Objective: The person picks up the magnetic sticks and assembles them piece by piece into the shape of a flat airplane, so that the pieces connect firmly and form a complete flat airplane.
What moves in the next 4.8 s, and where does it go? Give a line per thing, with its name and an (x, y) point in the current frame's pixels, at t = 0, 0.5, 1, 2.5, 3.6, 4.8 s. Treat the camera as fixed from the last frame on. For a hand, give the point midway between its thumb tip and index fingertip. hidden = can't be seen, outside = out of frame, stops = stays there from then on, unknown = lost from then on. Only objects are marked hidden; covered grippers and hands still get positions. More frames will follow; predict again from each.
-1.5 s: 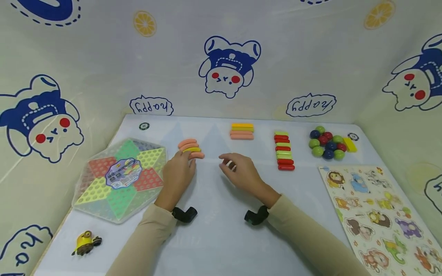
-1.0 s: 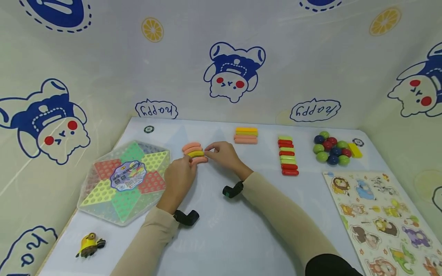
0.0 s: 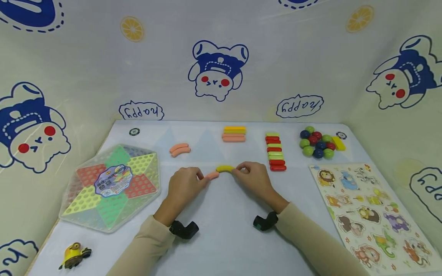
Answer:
pink curved magnetic stick: (211, 176) (218, 185) (221, 198) stops
yellow curved magnetic stick: (225, 168) (235, 174) (226, 174) (222, 179) stops
short red magnetic stick: (278, 168) (278, 168) (278, 168) (278, 168) (240, 180) (230, 173)
left hand: (207, 180) (223, 174) stops
right hand: (232, 172) (238, 178) (228, 175) (284, 167) (245, 183) (230, 177)

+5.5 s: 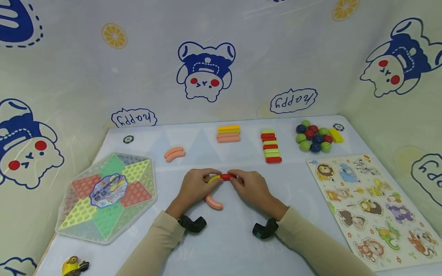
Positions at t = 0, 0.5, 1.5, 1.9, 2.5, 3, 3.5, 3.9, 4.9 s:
green magnetic ball: (305, 146) (305, 146) (304, 145) (304, 145) (245, 163) (239, 171) (238, 174) stops
right hand: (228, 177) (229, 176) (307, 144) (306, 143) (245, 164) (238, 172) (237, 176) (236, 176) (273, 159)

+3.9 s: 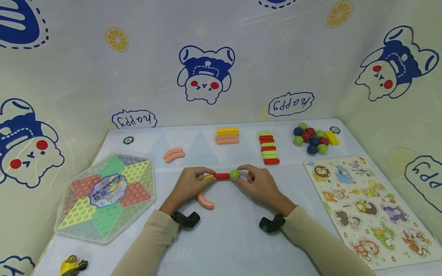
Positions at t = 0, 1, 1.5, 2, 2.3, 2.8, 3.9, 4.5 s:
short red magnetic stick: (271, 162) (273, 161) (272, 161) (252, 164) (242, 161) (238, 164) stops
left hand: (214, 178) (214, 178) (214, 178) (214, 178) (214, 179) (214, 179) (235, 178) (235, 181)
right hand: (234, 176) (271, 161) (272, 162) (249, 164) (240, 163) (238, 162) (237, 159) (261, 144)

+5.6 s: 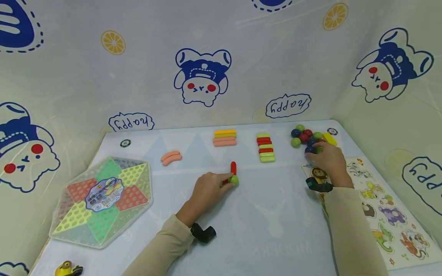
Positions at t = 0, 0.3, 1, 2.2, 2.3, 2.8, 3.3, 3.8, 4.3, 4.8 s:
green magnetic ball: (234, 180) (234, 180) (234, 180) (228, 178) (227, 178) (227, 178) (222, 180) (216, 185) stops
short red magnetic stick: (233, 168) (234, 168) (233, 168) (225, 166) (224, 166) (224, 166) (219, 169) (214, 177) stops
dark blue magnetic ball: (309, 150) (301, 145) (234, 154) (224, 156) (223, 156) (223, 156) (219, 159) (214, 161) stops
left hand: (233, 182) (233, 182) (233, 183) (225, 181) (225, 181) (226, 180) (221, 184) (217, 185) stops
right hand: (309, 152) (298, 146) (232, 154) (230, 160) (229, 161) (229, 161) (211, 149) (181, 153) (177, 158) (179, 153)

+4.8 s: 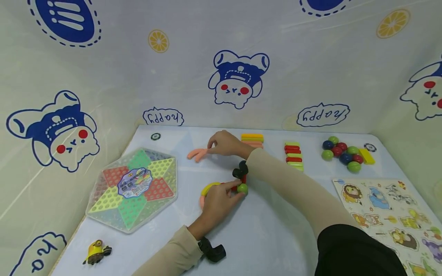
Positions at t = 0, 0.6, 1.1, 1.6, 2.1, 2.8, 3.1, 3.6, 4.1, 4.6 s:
pink curved magnetic stick: (201, 154) (254, 156) (258, 160) stops
green magnetic ball: (327, 155) (327, 155) (327, 155) (327, 155) (327, 155) (327, 155) (327, 155) (330, 154) (326, 152) (278, 161)
left hand: (243, 189) (243, 189) (244, 190) (244, 163) (246, 164) (249, 163) (256, 162) (252, 162) stops
right hand: (206, 152) (258, 158) (261, 162) (264, 159) (262, 159) (309, 145) (330, 149) (330, 153) (325, 152) (278, 162)

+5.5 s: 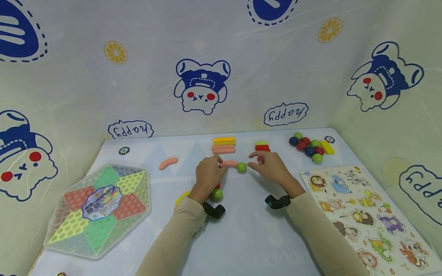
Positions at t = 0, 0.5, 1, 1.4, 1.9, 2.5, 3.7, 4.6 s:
long pink magnetic stick: (224, 151) (224, 151) (223, 152) (230, 152) (252, 163) (256, 175) (242, 183) (243, 183)
left hand: (223, 166) (224, 166) (225, 165) (224, 166) (228, 164) (243, 164) stops
right hand: (247, 161) (236, 149) (232, 152) (238, 151) (262, 168) (264, 183) (242, 193) (270, 178)

